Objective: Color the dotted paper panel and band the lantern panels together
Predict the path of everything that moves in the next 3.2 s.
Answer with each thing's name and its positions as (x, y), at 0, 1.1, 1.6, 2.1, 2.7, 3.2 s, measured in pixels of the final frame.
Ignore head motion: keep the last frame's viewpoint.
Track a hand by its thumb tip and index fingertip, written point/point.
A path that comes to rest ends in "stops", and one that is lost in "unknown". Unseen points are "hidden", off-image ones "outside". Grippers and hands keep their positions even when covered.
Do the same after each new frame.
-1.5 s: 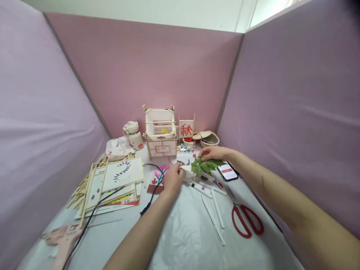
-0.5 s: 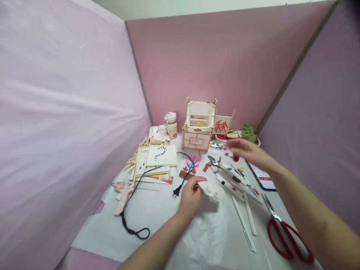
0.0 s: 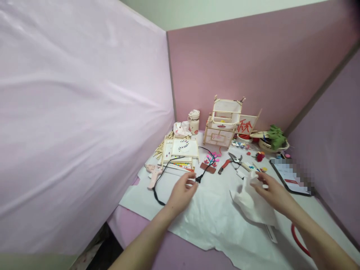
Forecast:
pink corded glue gun: (154, 173) (149, 178) (150, 180) (150, 185) (147, 187) (149, 189)
stick-framed panel with dotted spiral: (185, 148) (185, 148) (185, 148) (185, 148) (190, 159) (176, 149)
left hand: (195, 185)/(195, 175) (150, 189)/(145, 176) (154, 186)/(148, 179) (149, 195)/(147, 184) (147, 203)/(138, 192) (148, 205)/(145, 191)
right hand: (253, 184)/(253, 175) (210, 168)/(205, 166) unknown

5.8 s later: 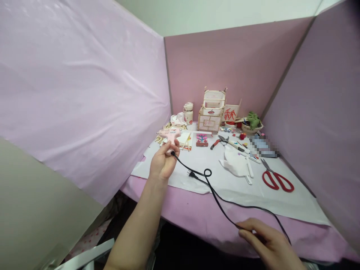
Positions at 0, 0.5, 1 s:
right hand: (240, 228)/(237, 229) (282, 193)/(281, 183) (283, 205)/(271, 193)

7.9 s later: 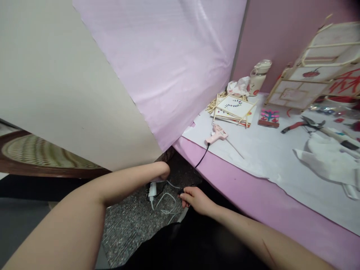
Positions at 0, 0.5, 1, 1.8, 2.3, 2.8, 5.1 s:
stick-framed panel with dotted spiral: (235, 106) (235, 106) (235, 106) (235, 106) (235, 106) (235, 106) (242, 93)
stick-framed panel with colored motifs: (227, 117) (227, 117) (227, 117) (227, 117) (227, 117) (227, 117) (232, 110)
right hand: (181, 196)/(185, 204) (175, 195)/(179, 202) (171, 188)/(174, 196) (168, 176)/(169, 184) (166, 176)/(166, 184) (185, 208)/(179, 203) (258, 102)/(258, 95)

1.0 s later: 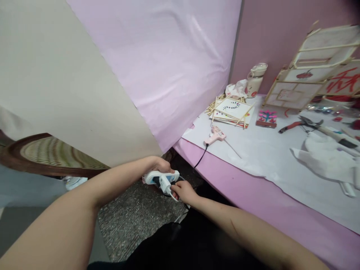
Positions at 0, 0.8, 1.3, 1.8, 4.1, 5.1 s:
stick-framed panel with dotted spiral: (233, 108) (233, 108) (233, 108) (233, 108) (239, 95) (304, 137)
stick-framed panel with colored motifs: (225, 118) (225, 118) (225, 118) (225, 118) (230, 112) (283, 153)
right hand: (171, 188)/(173, 194) (168, 176)/(169, 183) (167, 176)/(167, 184) (182, 204)/(178, 200) (254, 103)/(254, 97) (317, 146)/(315, 147)

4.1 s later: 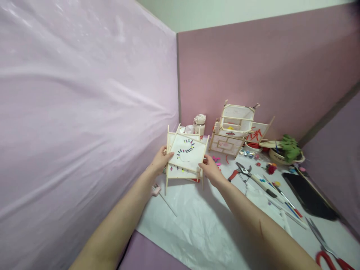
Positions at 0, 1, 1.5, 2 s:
stick-framed panel with dotted spiral: (187, 151) (251, 206) (247, 208) (249, 208)
stick-framed panel with colored motifs: (181, 170) (238, 226) (236, 231) (236, 232)
stick-framed panda panel: hidden (184, 159) (176, 151) (183, 168)
left hand: (175, 153)/(172, 148) (173, 151)/(171, 149) (167, 147)/(164, 146) (193, 181)/(198, 182)
right hand: (202, 164)/(201, 154) (262, 224)/(260, 212) (263, 224)/(258, 212) (265, 225)/(258, 211)

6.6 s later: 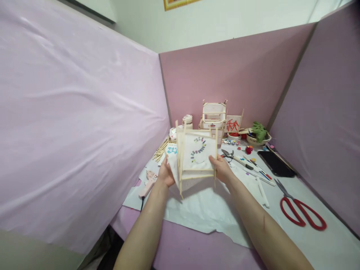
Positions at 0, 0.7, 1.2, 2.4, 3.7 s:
stick-framed panel with dotted spiral: (199, 152) (195, 161) (225, 149) (229, 164) (229, 164)
stick-framed panel with colored motifs: (196, 174) (193, 144) (211, 154) (217, 172) (217, 172)
stick-framed panda panel: hidden (176, 157) (177, 151) (195, 158) (197, 172)
stick-framed white paper panel: hidden (171, 160) (181, 174) (171, 166) (185, 155)
right hand: (208, 158)/(207, 155) (210, 158)/(211, 154) (233, 151)/(233, 150) (213, 157)/(212, 159) (213, 175)/(212, 176)

